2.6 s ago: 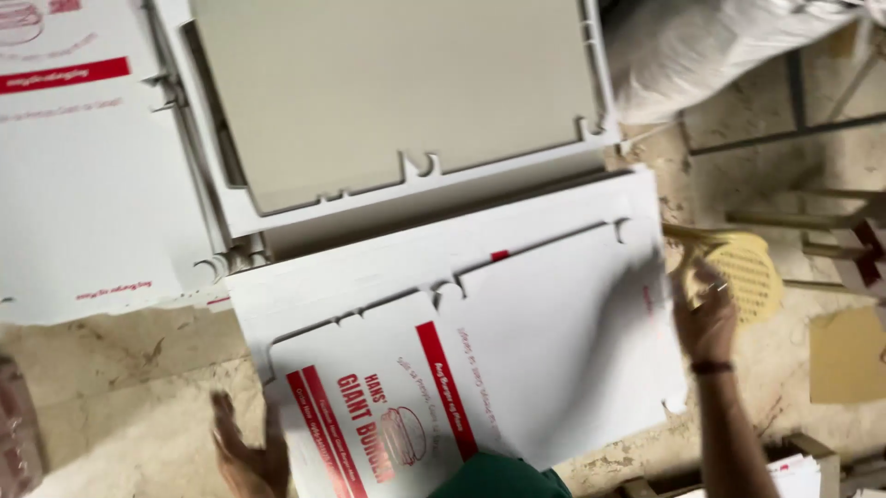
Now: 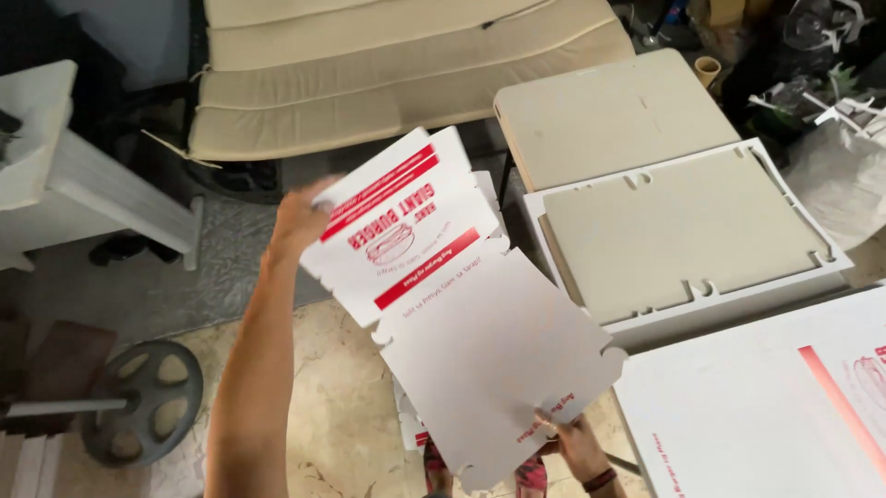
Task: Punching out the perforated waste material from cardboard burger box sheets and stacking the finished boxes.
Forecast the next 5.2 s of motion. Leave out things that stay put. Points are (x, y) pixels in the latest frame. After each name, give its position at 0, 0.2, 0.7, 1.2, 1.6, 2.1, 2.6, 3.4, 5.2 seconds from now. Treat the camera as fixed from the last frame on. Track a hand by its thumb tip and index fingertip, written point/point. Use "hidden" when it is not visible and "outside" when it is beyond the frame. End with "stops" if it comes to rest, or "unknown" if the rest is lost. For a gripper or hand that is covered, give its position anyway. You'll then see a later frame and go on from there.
bunch of trimmed burger box blanks: (460, 307) (443, 285) (454, 291) (452, 293) (449, 292) (442, 271) (447, 280) stops
left hand: (326, 209)/(341, 182) (368, 189)/(351, 150) (401, 342)/(382, 328) (402, 360)/(384, 346) (383, 351)/(372, 349) (380, 339)/(374, 321) (412, 331)/(406, 328) (415, 405)/(415, 413) (583, 328)/(567, 319)
right hand: (538, 411)/(538, 403) (485, 401)/(483, 396) (475, 389)/(470, 385) (460, 399)/(452, 394) (474, 397)/(461, 391) (473, 403)/(469, 399) (485, 388)/(482, 391) outside unknown

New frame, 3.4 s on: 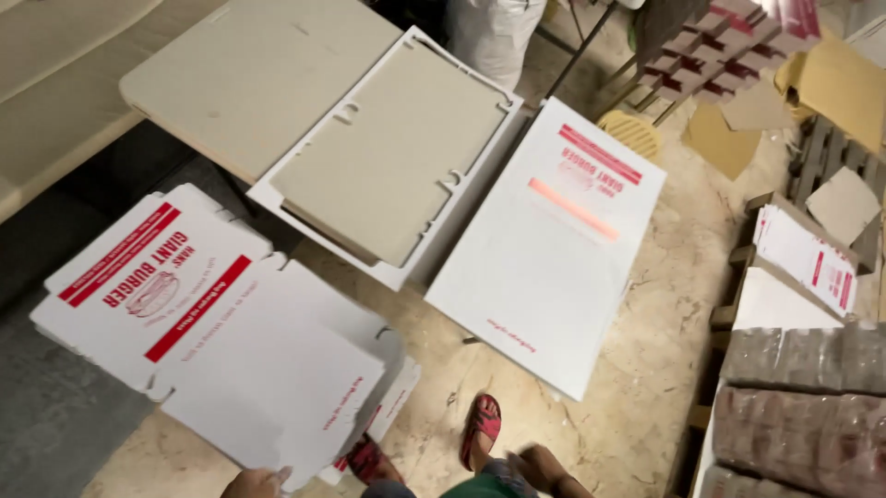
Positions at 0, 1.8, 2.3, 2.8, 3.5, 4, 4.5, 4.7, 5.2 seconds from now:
white cardboard waste frame: (388, 155) (417, 137) (415, 137) (408, 140) (417, 143) stops
left hand: (294, 480)/(301, 484) (390, 282)/(373, 282) (390, 285)/(374, 287) (386, 289)/(369, 293) (552, 372)/(526, 380) (559, 365)/(528, 381) (548, 377)/(521, 403) (547, 381)/(524, 378) (523, 381)/(509, 382)

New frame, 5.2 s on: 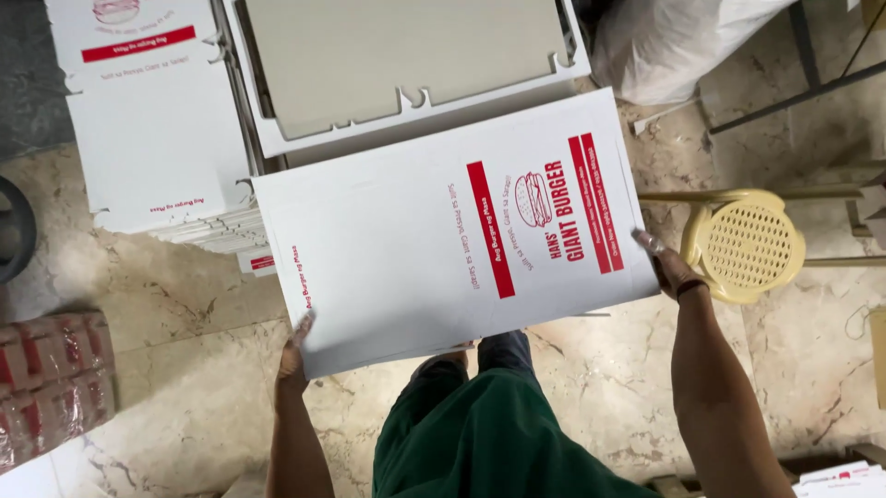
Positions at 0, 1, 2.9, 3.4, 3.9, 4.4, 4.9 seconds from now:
bunch of perforated burger box sheets: (454, 232) (458, 242) (502, 253) (510, 254) (494, 256) (467, 263) (451, 273)
left hand: (305, 320)/(312, 312) (314, 328)/(270, 319) (506, 338)/(529, 321) (479, 310)/(501, 309) (477, 350)/(499, 326) (414, 405)/(412, 388) (350, 348)/(347, 340)
right hand: (639, 230)/(634, 233) (639, 267)/(661, 245) (653, 242)/(644, 238) (722, 314)/(693, 299) (611, 275)/(601, 268) (620, 269)/(626, 265) (611, 288)/(602, 268)

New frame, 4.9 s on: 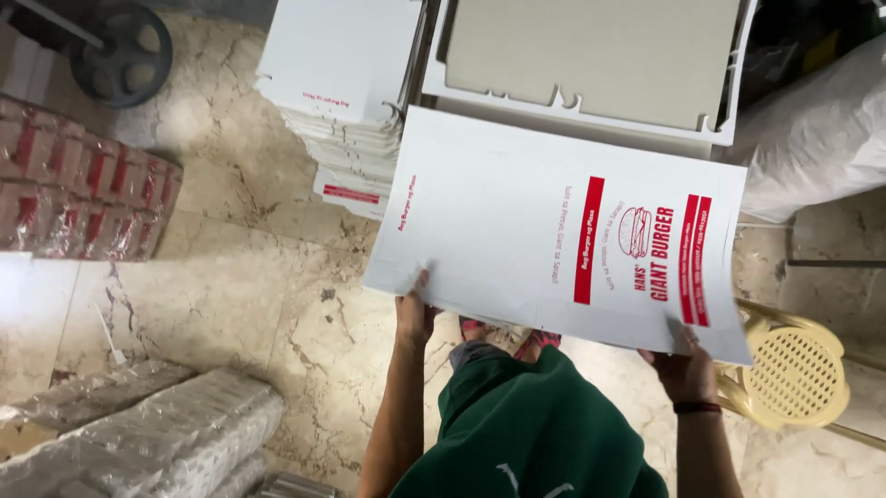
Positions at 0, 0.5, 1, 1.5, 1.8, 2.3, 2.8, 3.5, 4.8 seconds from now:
bunch of perforated burger box sheets: (565, 235) (529, 254) (526, 261) (548, 268) (555, 262) (550, 257) (521, 260) (516, 257) (522, 263)
left hand: (428, 269)/(424, 263) (403, 314)/(402, 302) (462, 352)/(454, 361) (703, 344)/(666, 282) (666, 327)/(659, 273) (662, 292)/(657, 244) (644, 208)/(647, 176) (633, 262)/(679, 236) (561, 321)/(601, 308)
right hand: (683, 322)/(677, 305) (674, 362)/(673, 348) (692, 370)/(674, 355) (674, 377)/(661, 399) (659, 375)/(660, 404) (685, 380)/(670, 387) (699, 253)/(697, 280) (724, 240)/(720, 242) (709, 336)/(707, 343)

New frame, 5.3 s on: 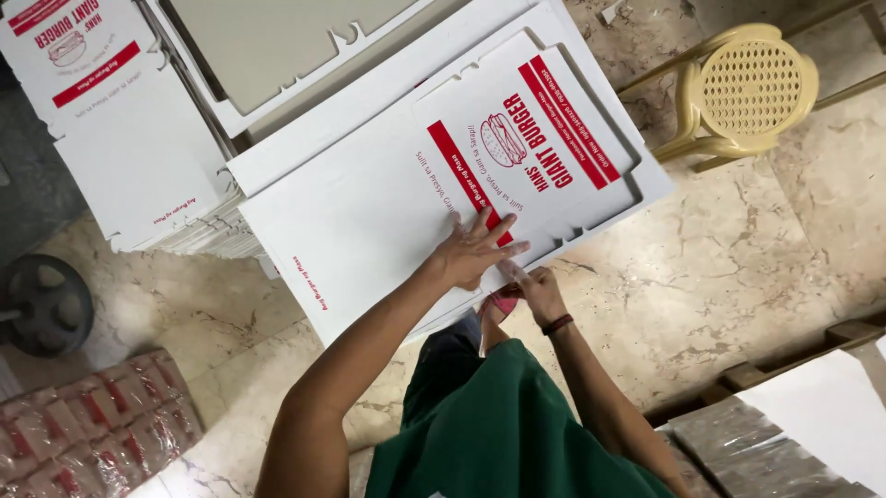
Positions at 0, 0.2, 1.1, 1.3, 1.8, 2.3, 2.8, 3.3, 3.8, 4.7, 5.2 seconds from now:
bunch of perforated burger box sheets: (446, 194) (450, 194) (444, 194) (439, 193) (443, 195) (451, 196) (450, 196) (442, 193) (442, 200) (424, 206) (432, 205)
left hand: (471, 271)/(524, 246) (474, 269)/(526, 248) (458, 257)/(501, 235) (475, 260)/(505, 223) (486, 260)/(515, 215) (461, 267)/(503, 226) (461, 264)/(500, 229) (467, 259)/(493, 231) (425, 271)/(449, 244) (350, 343)/(382, 289) (342, 331)/(386, 289)
right hand: (507, 263)/(520, 291) (508, 267)/(513, 284) (507, 270)/(513, 273) (509, 274)/(506, 280) (497, 263)/(492, 290) (488, 268)/(492, 290) (496, 277)/(492, 288) (490, 264)/(494, 284) (501, 286)/(515, 290) (355, 355)/(357, 373) (361, 345)/(359, 362)

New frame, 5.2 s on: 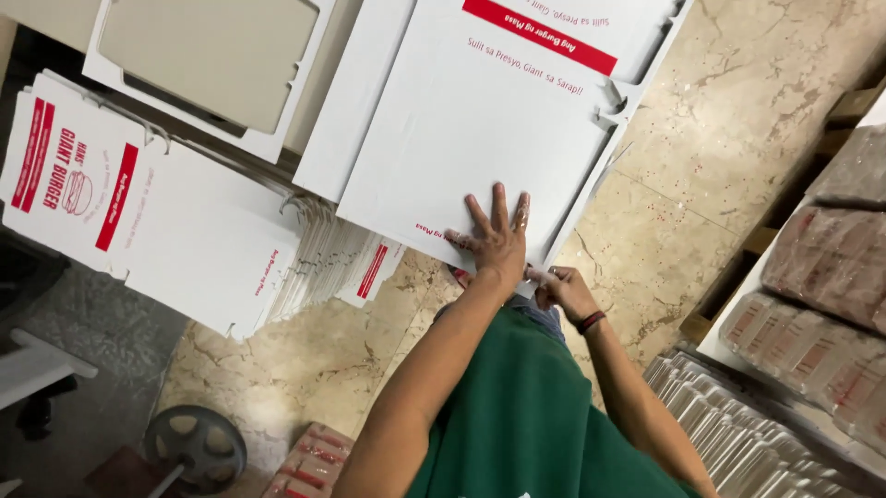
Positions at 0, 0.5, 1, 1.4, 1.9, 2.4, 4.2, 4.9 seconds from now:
bunch of perforated burger box sheets: (515, 86) (519, 91) (516, 86) (526, 71) (514, 83) (522, 84) (517, 107) (508, 79)
left hand: (505, 267)/(523, 198) (511, 275)/(521, 200) (466, 255)/(459, 175) (478, 256)/(465, 168) (455, 123)/(420, 73) outside (585, 283)/(538, 245) outside
right hand: (527, 271)/(534, 288) (517, 271)/(528, 310) (514, 282)/(512, 303) (514, 290)/(508, 293) (548, 271)/(550, 264) (564, 202)/(561, 207) outside outside

